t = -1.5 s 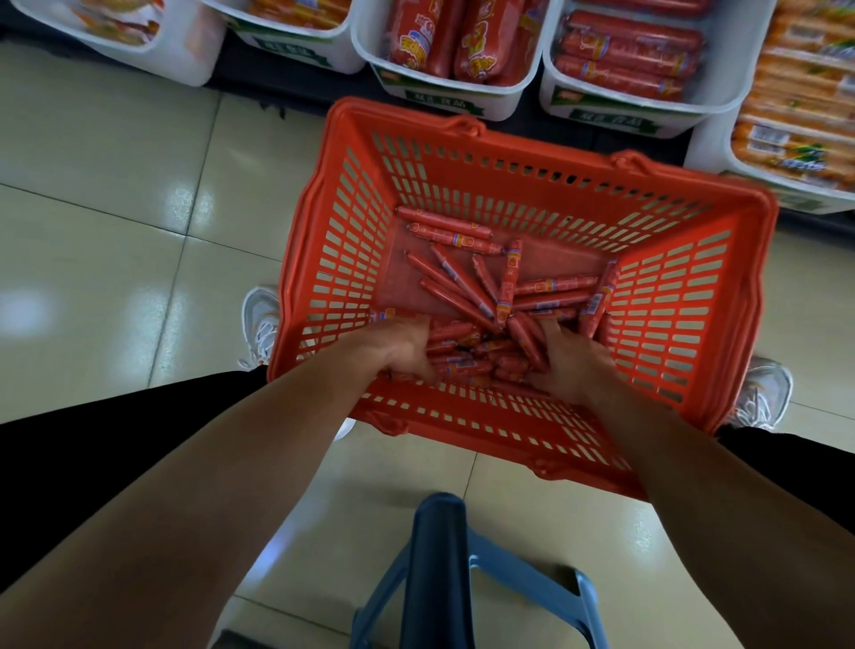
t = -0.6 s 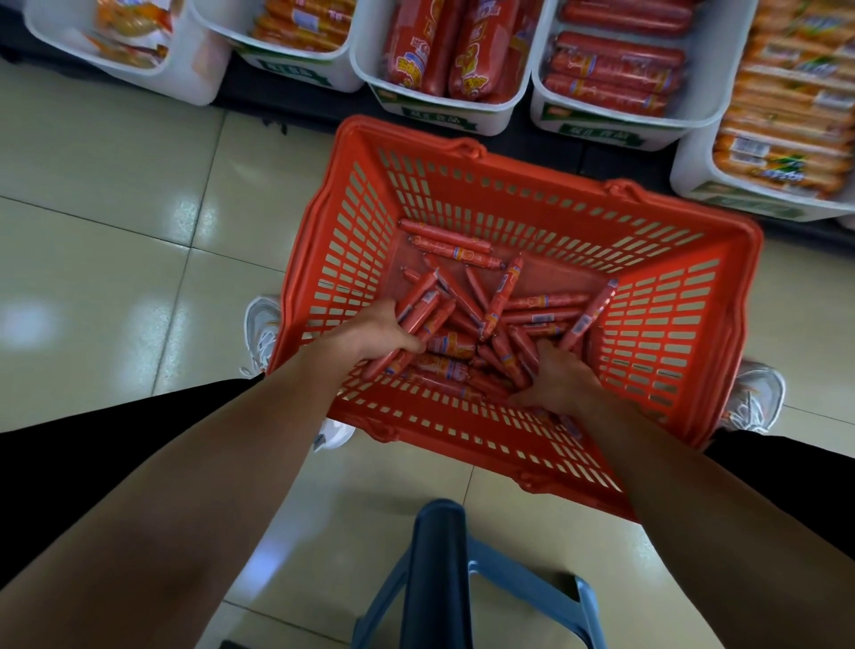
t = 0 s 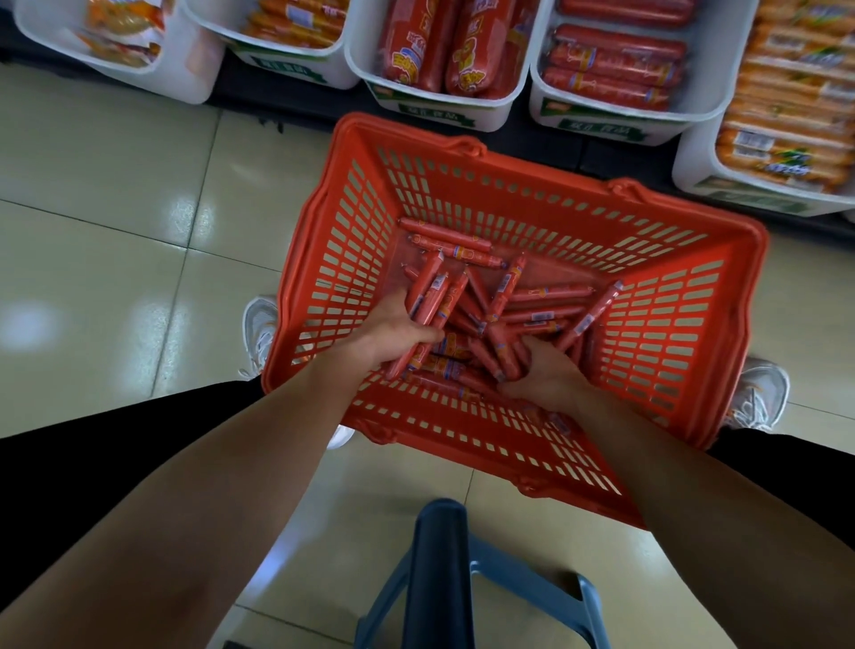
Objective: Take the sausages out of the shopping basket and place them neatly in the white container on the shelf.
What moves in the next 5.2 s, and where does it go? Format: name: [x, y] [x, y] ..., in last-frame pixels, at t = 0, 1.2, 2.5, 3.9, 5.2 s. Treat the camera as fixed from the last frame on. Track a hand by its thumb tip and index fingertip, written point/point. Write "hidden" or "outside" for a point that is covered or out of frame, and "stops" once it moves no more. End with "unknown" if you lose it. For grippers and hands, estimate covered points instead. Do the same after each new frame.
bunch of thin red sausages: [425, 313] [450, 52] [653, 11] [624, 35] hidden
bunch of thin red sausages: [510, 359] outside hidden hidden hidden
thick red sausage: [448, 345] [448, 345] [448, 345] [448, 345] [404, 269]
thick red sausage: [448, 369] [448, 369] [448, 369] [448, 369] [415, 364]
left hand: [445, 335]/[430, 302] [492, 79]/[467, 19] [637, 38]/outside [429, 345]/[417, 319] [410, 296]/[390, 272]
right hand: [493, 391]/[504, 351] [603, 45]/outside [757, 89]/[747, 85] [506, 345]/[506, 322] [436, 368]/[441, 357]

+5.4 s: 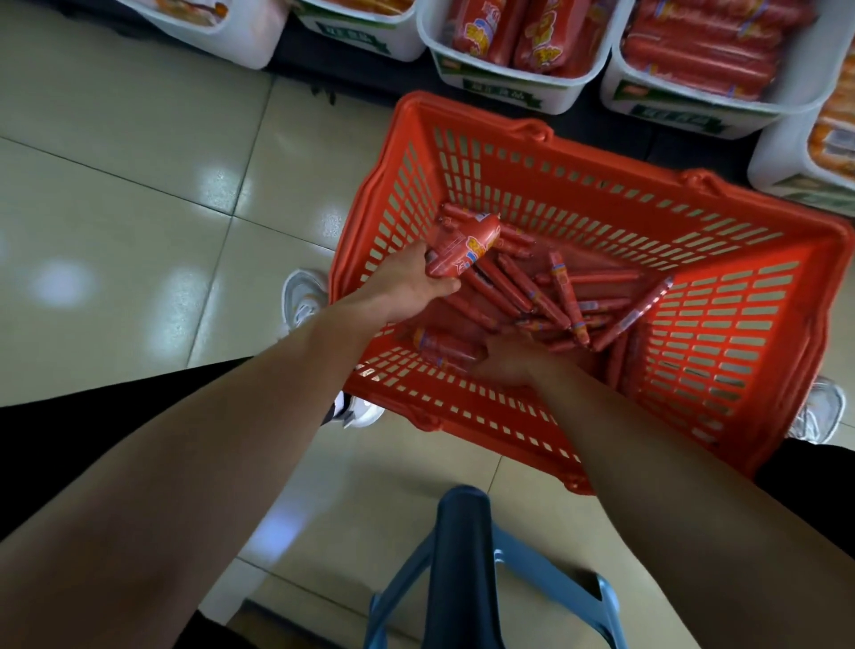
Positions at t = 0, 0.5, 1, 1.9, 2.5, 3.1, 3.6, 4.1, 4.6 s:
thick red sausage: [457, 252] [455, 245] [457, 248] [456, 139] outside outside outside [495, 13] [495, 13]
thick red sausage: [452, 348] [458, 357] [469, 363] [688, 137] outside outside [588, 11] [579, 27] [579, 27]
left hand: [459, 281]/[440, 257] [463, 274]/[440, 251] [463, 276]/[444, 255] [488, 165]/[454, 162] outside [556, 19]/outside outside [535, 22]/outside [499, 300]/[497, 279]
right hand: [458, 368]/[482, 343] [467, 374]/[487, 350] [467, 394]/[479, 344] [683, 208]/[726, 169] outside outside [594, 22]/outside [592, 39]/outside [598, 298]/[601, 268]

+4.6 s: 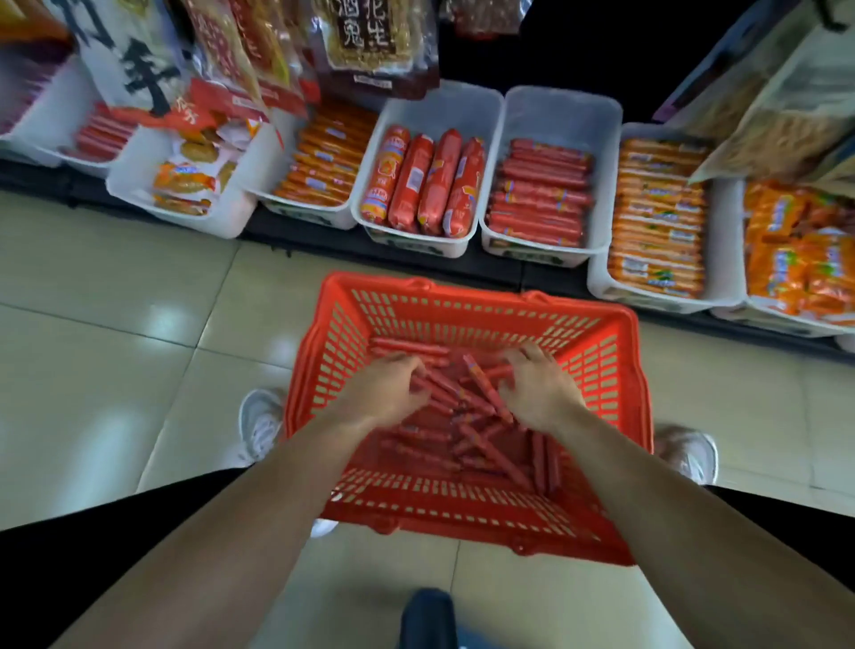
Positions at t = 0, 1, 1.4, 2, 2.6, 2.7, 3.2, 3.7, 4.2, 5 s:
bunch of thin red sausages: hidden [427, 405] [425, 401] [423, 400] [418, 385] [423, 387] [415, 391] [408, 345] [427, 187] [571, 186]
bunch of thin red sausages: hidden [474, 424] [485, 416] [494, 414] [480, 393] [479, 390] [493, 412] [530, 350] [527, 159] [543, 182]
left hand: [427, 392]/[425, 376] [422, 419]/[424, 370] [428, 425]/[420, 369] [423, 405]/[414, 384] [439, 408]/[396, 371] [437, 415]/[399, 376] [434, 412]/[403, 389] [430, 368]/[409, 333] [449, 220]/[427, 188] [553, 220]/[564, 178]
right hand: [501, 382]/[501, 360] [468, 468]/[476, 400] [473, 441]/[489, 391] [479, 433]/[499, 407] [456, 407]/[501, 375] [462, 408]/[496, 381] [476, 422]/[498, 404] [521, 375]/[537, 347] [524, 171]/[537, 131] [615, 209]/[624, 185]

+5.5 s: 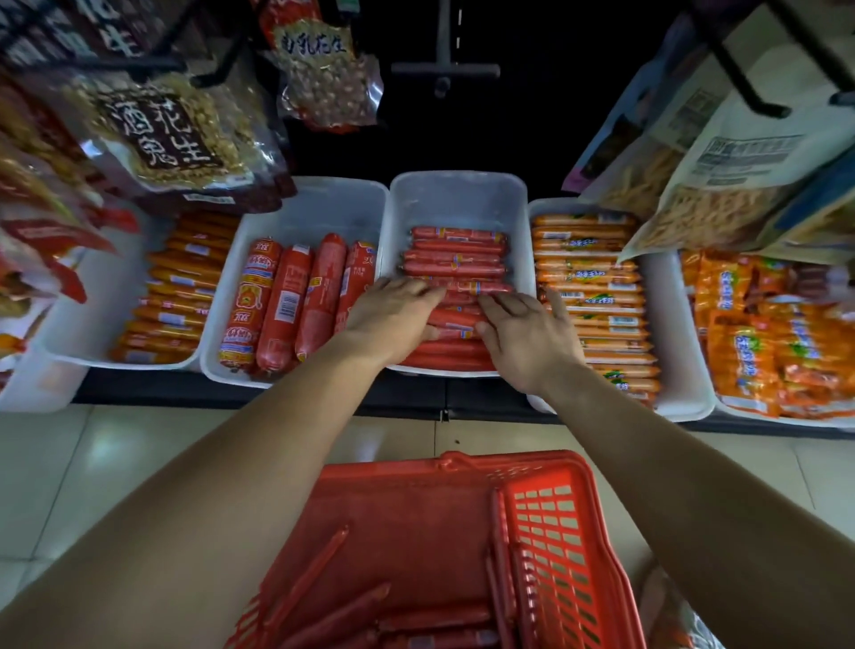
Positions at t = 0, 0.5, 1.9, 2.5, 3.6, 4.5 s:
bunch of thin red sausages: [452, 297] [429, 295] hidden hidden hidden hidden
bunch of thin red sausages: [325, 609] [325, 609] [351, 625] [338, 589] outside [328, 585]
bunch of thin red sausages: [468, 613] [468, 613] [410, 619] [452, 563] [428, 561] [419, 558]
left hand: [445, 329]/[446, 275] [367, 463]/[368, 413] outside/[329, 600] [326, 641]/[311, 584] outside/[349, 640] [335, 612]/[311, 584]
right hand: [482, 319]/[484, 290] [489, 422]/[490, 382] outside/[429, 580] [443, 570]/[463, 509] [435, 599]/[456, 560] [415, 623]/[441, 562]

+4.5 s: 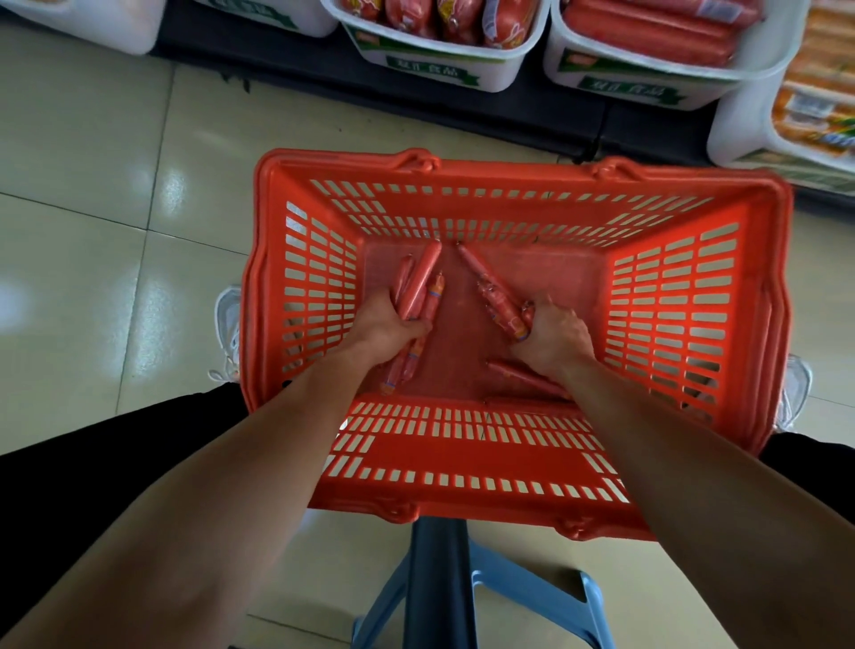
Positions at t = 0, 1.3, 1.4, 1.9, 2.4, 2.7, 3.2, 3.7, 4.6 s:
bunch of thin red sausages: [414, 310] outside outside outside outside outside outside outside outside
bunch of thin red sausages: [505, 305] outside outside outside outside outside [663, 8] [648, 17] [648, 17]
left hand: [430, 323]/[407, 300] [473, 12]/outside outside outside outside outside outside outside outside
right hand: [499, 349]/[529, 311] [771, 16]/outside [734, 13]/outside outside [634, 12]/outside outside outside outside outside

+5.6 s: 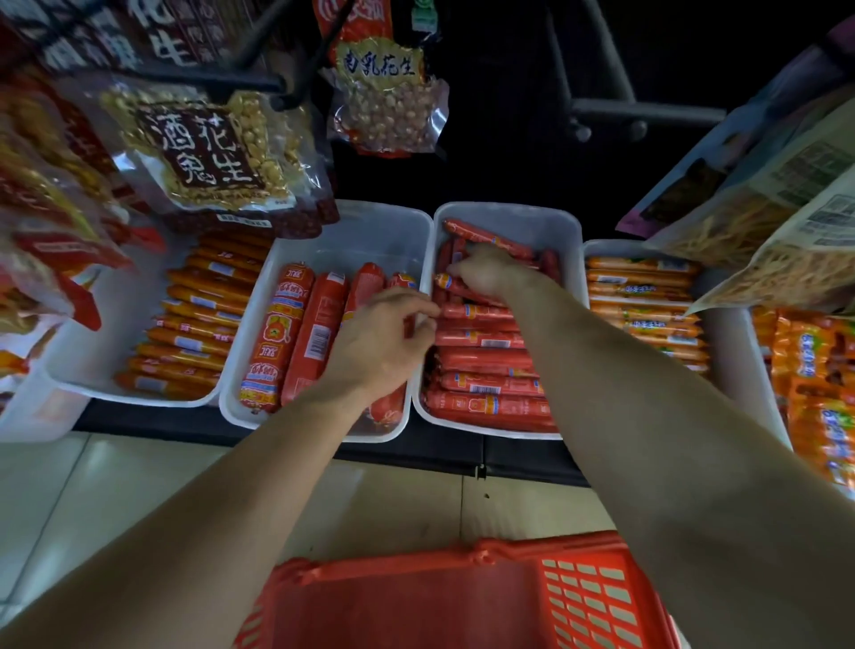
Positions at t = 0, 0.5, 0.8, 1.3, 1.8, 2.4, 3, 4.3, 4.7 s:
pair of thin red sausages: [450, 257] [449, 255] [455, 233] [501, 282] [508, 340] [495, 349] [509, 351] [527, 344] [527, 344]
left hand: [431, 317]/[441, 308] [377, 298]/[387, 288] [379, 295]/[393, 285] [430, 298]/[416, 262] [479, 305]/[481, 293] [467, 330]/[469, 308] [504, 348]/[460, 305] [556, 288]/[553, 281] [584, 311]/[555, 282]
right hand: [451, 267]/[451, 275] [434, 286]/[439, 278] [440, 249]/[446, 234] [506, 297]/[490, 271] [511, 320]/[501, 327] [550, 329]/[550, 293] [531, 311]/[510, 295] [541, 369]/[563, 315] [541, 371]/[568, 324]

